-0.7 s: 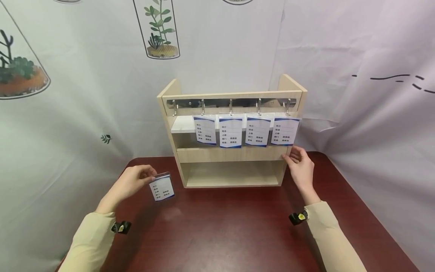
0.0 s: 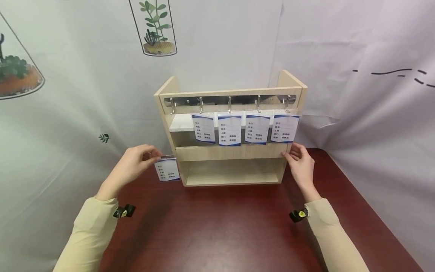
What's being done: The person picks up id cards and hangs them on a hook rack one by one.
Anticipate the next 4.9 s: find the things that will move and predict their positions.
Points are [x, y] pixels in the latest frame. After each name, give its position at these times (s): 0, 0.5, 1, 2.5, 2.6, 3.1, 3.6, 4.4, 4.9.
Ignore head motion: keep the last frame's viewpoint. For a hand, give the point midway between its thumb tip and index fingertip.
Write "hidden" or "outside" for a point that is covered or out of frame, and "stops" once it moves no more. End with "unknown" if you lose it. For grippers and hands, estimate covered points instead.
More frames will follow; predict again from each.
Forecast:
white and blue ID card: [167, 168] [167, 153] [170, 141] [179, 134] [179, 134] [177, 134] [173, 133] [175, 134] [176, 132]
left hand: [154, 159] [155, 141] [156, 126] [163, 111] stops

